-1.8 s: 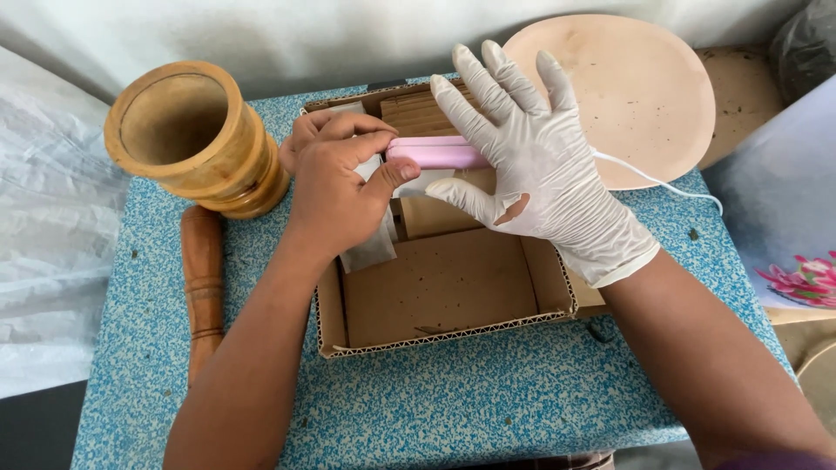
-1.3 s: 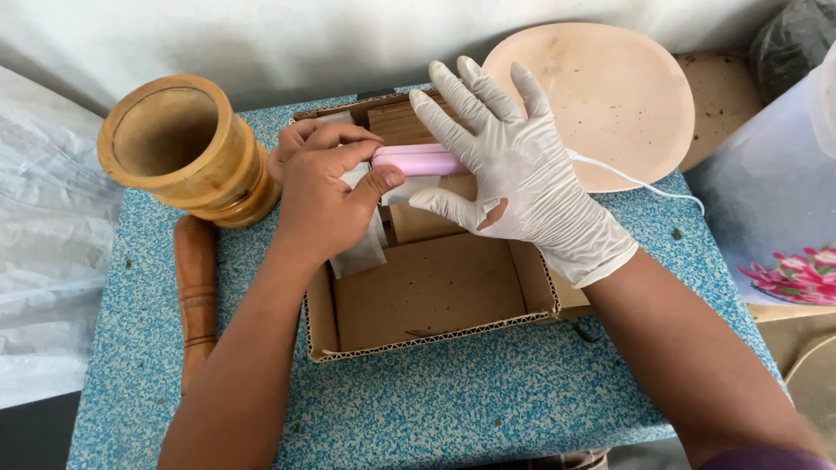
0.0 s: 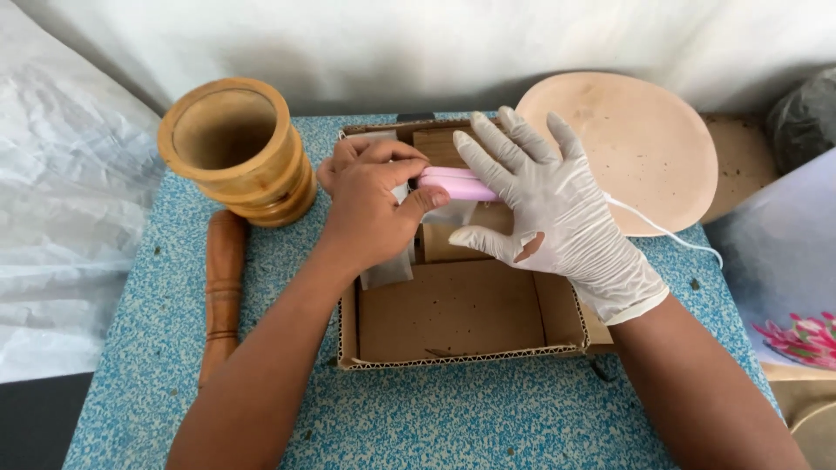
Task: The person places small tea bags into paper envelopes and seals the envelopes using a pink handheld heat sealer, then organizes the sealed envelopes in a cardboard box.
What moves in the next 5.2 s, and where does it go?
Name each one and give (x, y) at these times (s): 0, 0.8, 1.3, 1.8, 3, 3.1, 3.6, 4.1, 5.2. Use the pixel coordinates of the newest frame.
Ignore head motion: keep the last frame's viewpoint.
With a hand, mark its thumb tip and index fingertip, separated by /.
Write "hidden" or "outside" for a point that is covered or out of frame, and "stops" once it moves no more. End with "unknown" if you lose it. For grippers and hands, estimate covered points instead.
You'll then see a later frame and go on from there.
right hand: (455, 237)/(458, 138) (465, 192)/(449, 155) (455, 201)/(463, 145) (458, 198)/(468, 148) (456, 208)/(459, 150) (455, 210)/(460, 148) (457, 204)/(460, 147) (458, 202)/(461, 150) (458, 198)/(455, 141)

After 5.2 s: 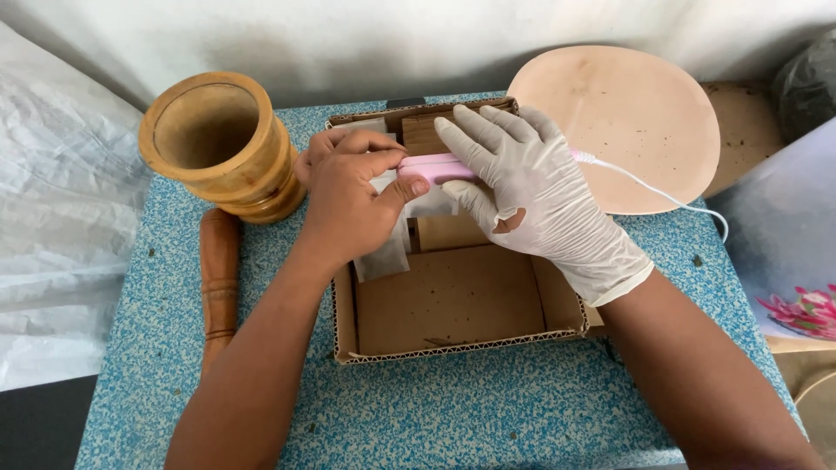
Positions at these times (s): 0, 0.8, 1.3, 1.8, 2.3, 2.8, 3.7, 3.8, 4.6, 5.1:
pink handheld heat sealer: (468, 166) (470, 166) (470, 166) (477, 169) (477, 174) (474, 174) (480, 167) (495, 165) (817, 222) (741, 284)
white tea bag with string: (432, 201) (433, 201) (433, 201) (438, 201) (442, 207) (439, 208) (438, 224) stops
left hand: (429, 183)/(414, 162) (427, 178)/(415, 166) (428, 179)/(412, 162) (433, 185)/(419, 174) (436, 194)/(422, 181) (434, 191)/(420, 187) (436, 189)/(414, 141) (435, 185)/(414, 125) (654, 185)/(680, 150) (631, 263)/(632, 229)
right hand: (447, 185)/(441, 125) (446, 183)/(440, 127) (446, 183)/(440, 126) (464, 169)/(472, 166) (464, 169)/(489, 184) (463, 173)/(480, 180) (455, 179)/(460, 132) (460, 192)/(472, 124) (657, 207)/(732, 212) (657, 282)/(714, 286)

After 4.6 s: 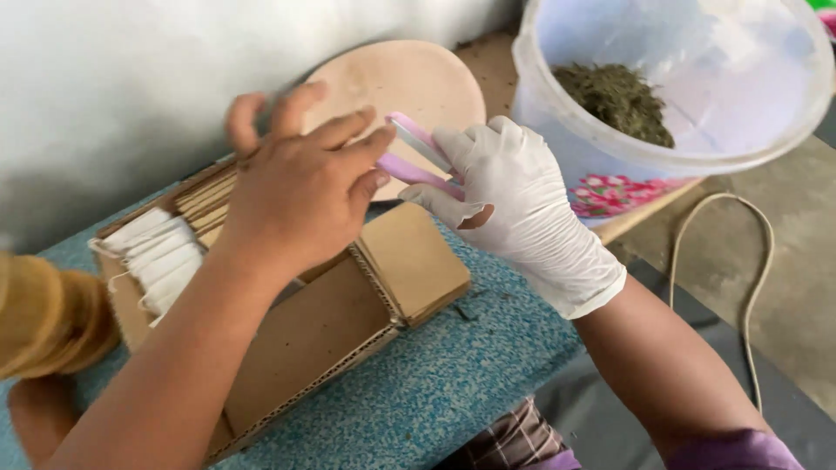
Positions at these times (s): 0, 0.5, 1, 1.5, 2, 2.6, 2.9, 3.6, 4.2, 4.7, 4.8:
pink handheld heat sealer: (444, 172) (508, 214) (474, 224) (475, 190) (302, 297) stops
brown paper envelope: (413, 256) (413, 256) (426, 264) (427, 246) (328, 196) (87, 326) (17, 287) (111, 299) (107, 238) stops
left hand: (381, 174)/(388, 134) (439, 232)/(429, 201) (421, 243)/(392, 205) (409, 202)/(409, 198) (295, 175)/(288, 169) (100, 257)/(89, 250) (98, 275)/(13, 203) (133, 279)/(109, 244) (215, 260)/(68, 171) (217, 256)/(106, 172) (218, 249)/(162, 189)
right hand: (403, 186)/(457, 166) (475, 234)/(514, 217) (446, 225)/(475, 209) (440, 206)/(475, 188) (387, 170)/(375, 114) (180, 219)/(129, 195) (142, 196)/(100, 138) (178, 221)/(138, 192) (177, 222)/(134, 189) (176, 213)/(133, 169) (168, 205)/(139, 167)

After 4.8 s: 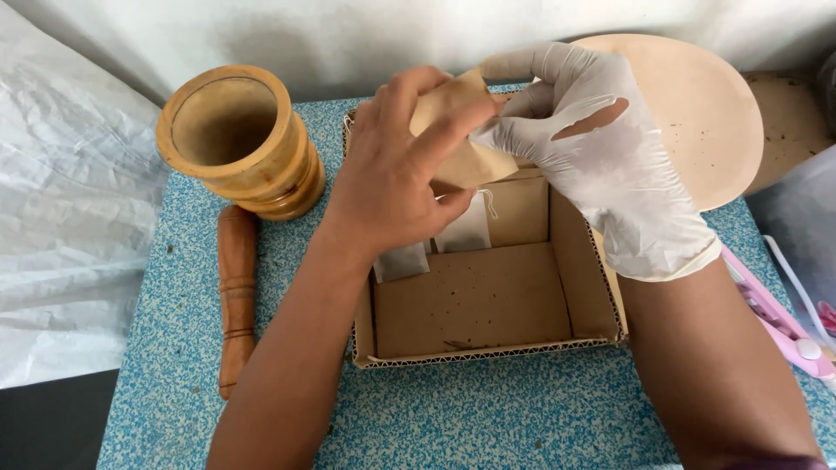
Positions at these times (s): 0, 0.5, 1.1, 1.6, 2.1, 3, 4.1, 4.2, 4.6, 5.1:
brown paper envelope: (460, 137) (461, 152) (454, 175) (454, 178) (446, 164) (451, 156) (450, 153) (451, 152) (449, 157) (448, 158)
left hand: (473, 182)/(489, 104) (471, 193)/(478, 119) (454, 220)/(447, 133) (453, 214)/(445, 144) (447, 217)/(430, 115) (450, 217)/(420, 116) (442, 218)/(405, 133) (440, 214)/(403, 134) (458, 226)/(416, 107) (452, 218)/(415, 129)
right hand: (489, 123)/(476, 73) (477, 140)/(477, 84) (453, 156)/(449, 80) (480, 162)/(450, 78) (474, 166)/(480, 89) (489, 141)/(498, 77) (483, 142)/(494, 85) (486, 136)/(486, 85) (474, 147)/(494, 76) (458, 170)/(502, 55)

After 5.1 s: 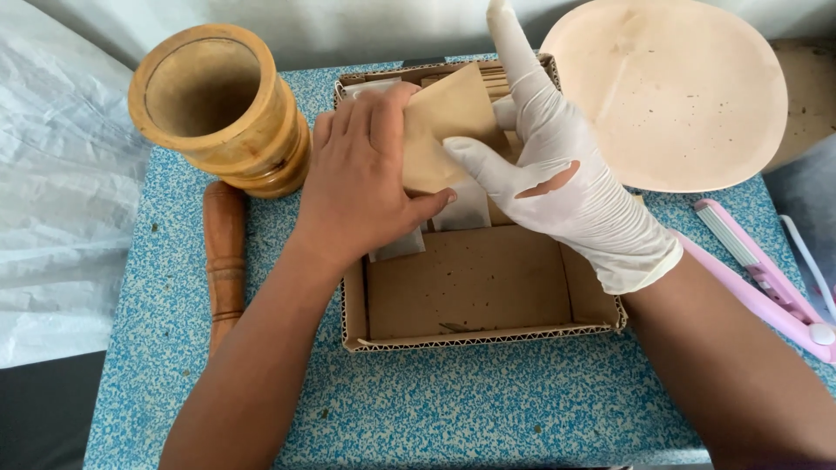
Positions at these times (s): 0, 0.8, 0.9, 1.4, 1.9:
left hand: (451, 197)/(410, 98) (451, 198)/(410, 105) (451, 199)/(410, 107) (452, 200)/(409, 102) (471, 201)/(397, 73)
right hand: (457, 143)/(509, 10) (456, 139)/(508, 0) (453, 143)/outside (463, 152)/(496, 8) (476, 125)/(497, 28)

